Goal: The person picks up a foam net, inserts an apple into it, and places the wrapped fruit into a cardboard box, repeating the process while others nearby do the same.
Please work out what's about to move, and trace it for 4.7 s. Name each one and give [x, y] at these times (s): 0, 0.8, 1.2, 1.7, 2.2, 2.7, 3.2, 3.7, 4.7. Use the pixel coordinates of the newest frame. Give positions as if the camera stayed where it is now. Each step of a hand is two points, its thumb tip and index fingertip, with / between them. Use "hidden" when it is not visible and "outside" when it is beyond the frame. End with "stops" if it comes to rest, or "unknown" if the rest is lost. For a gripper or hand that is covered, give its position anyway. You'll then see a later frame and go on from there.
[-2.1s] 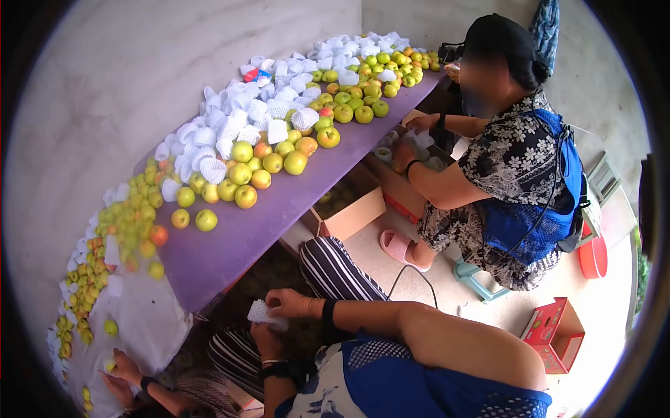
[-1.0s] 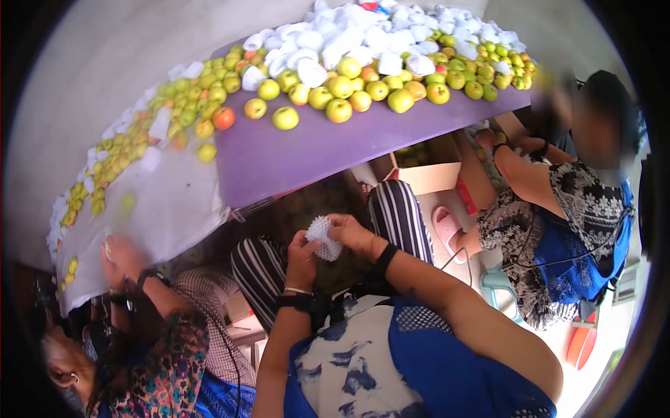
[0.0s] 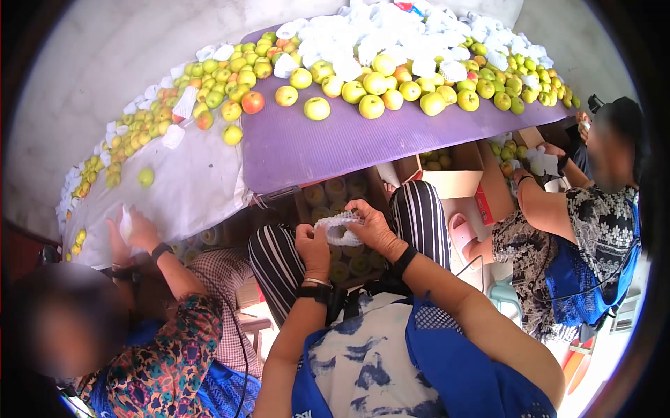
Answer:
white foam net sleeve: [339, 229] [353, 221] [353, 230] [349, 230] [345, 242] [342, 223] [339, 233] [335, 242] [340, 235]
left hand: [321, 225]/[316, 231] [342, 234]/[334, 237] [333, 224]/[339, 221] [331, 228]/[336, 220] [332, 227]/[326, 231] [342, 225]/[343, 220] [338, 219]/[341, 219] [316, 225]/[327, 246] [288, 223]/[307, 223]
right hand: [348, 225]/[348, 208] [366, 209]/[364, 201] [352, 221]/[348, 214] [357, 215]/[355, 209] [351, 230]/[348, 199] [344, 240]/[338, 236] [335, 255]/[332, 249] [329, 256]/[334, 254] [325, 247]/[331, 243]

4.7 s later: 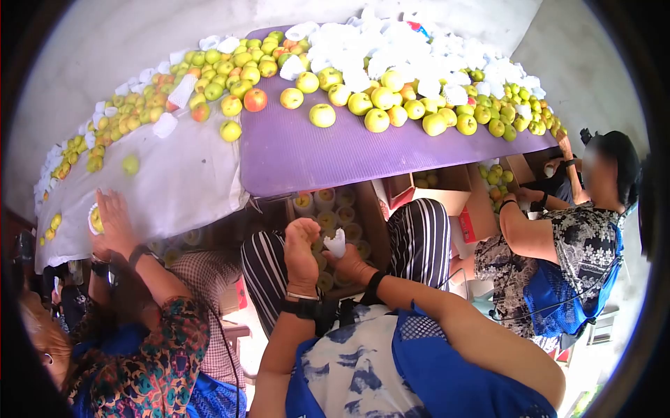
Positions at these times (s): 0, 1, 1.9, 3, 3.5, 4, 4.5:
yellow-green apple: [434, 124] [434, 124] [429, 138] [375, 158] [369, 163] [346, 243] [348, 232]
left hand: [296, 226]/[314, 227] [321, 233]/[324, 233] [322, 235]/[325, 233] [320, 233]/[320, 234] [317, 234]/[315, 237] [320, 237]/[315, 241] [334, 243]/[329, 244]
right hand: [322, 255]/[326, 252] [415, 144]/[427, 124] [433, 141]/[438, 131] [373, 165]/[374, 140] [366, 177]/[371, 151] [359, 248]/[337, 231] [358, 232]/[339, 229]

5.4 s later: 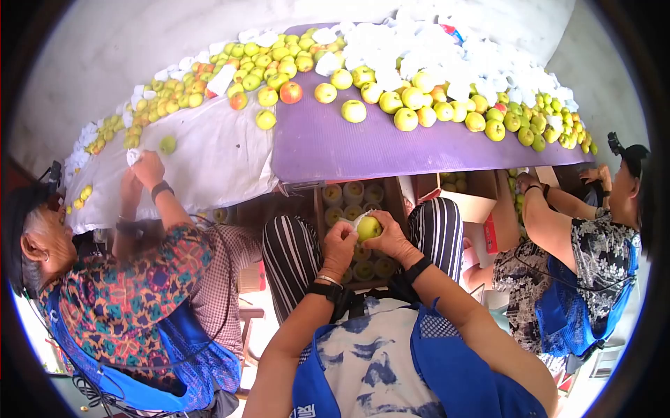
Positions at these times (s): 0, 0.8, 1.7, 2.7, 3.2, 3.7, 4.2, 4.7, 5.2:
yellow-green apple: [368, 228] [356, 226] [356, 230] [354, 232] [355, 233] [354, 231] [361, 233] [357, 232] [358, 218]
left hand: [355, 233]/[352, 234] [353, 231]/[346, 221] [358, 236]/[348, 217] [356, 231]/[347, 219] [352, 229]/[347, 219] [349, 227]/[346, 220] [361, 231]/[358, 219] [353, 228]/[350, 221] [343, 223]/[352, 213]
right hand: [364, 244]/[368, 214] [375, 224]/[373, 219] [370, 230]/[370, 219] [381, 218]/[383, 211] [381, 214]/[382, 215] [378, 218]/[377, 219] [376, 217]/[374, 213] [364, 230]/[361, 221] [358, 241]/[354, 232]

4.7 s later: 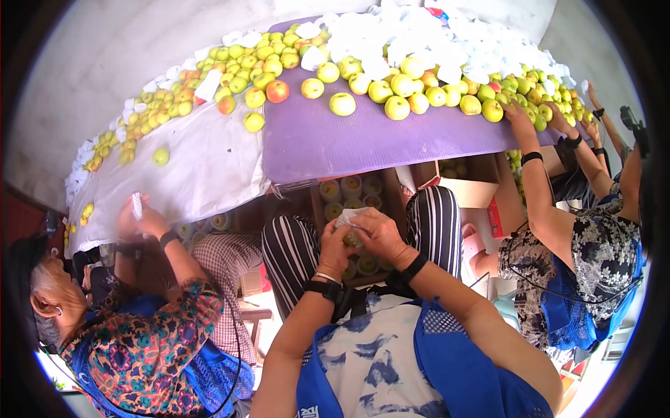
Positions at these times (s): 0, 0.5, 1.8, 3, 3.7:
white foam net sleeve: [351, 220] [349, 215] [357, 241] [360, 235] [356, 227]
yellow-green apple: [352, 230] [351, 216] [357, 241] [359, 231] [354, 222]
right hand: [358, 227]/[355, 219] [352, 241]/[347, 232] [372, 232]/[365, 224] [379, 225]/[373, 224] [380, 217]/[374, 210]

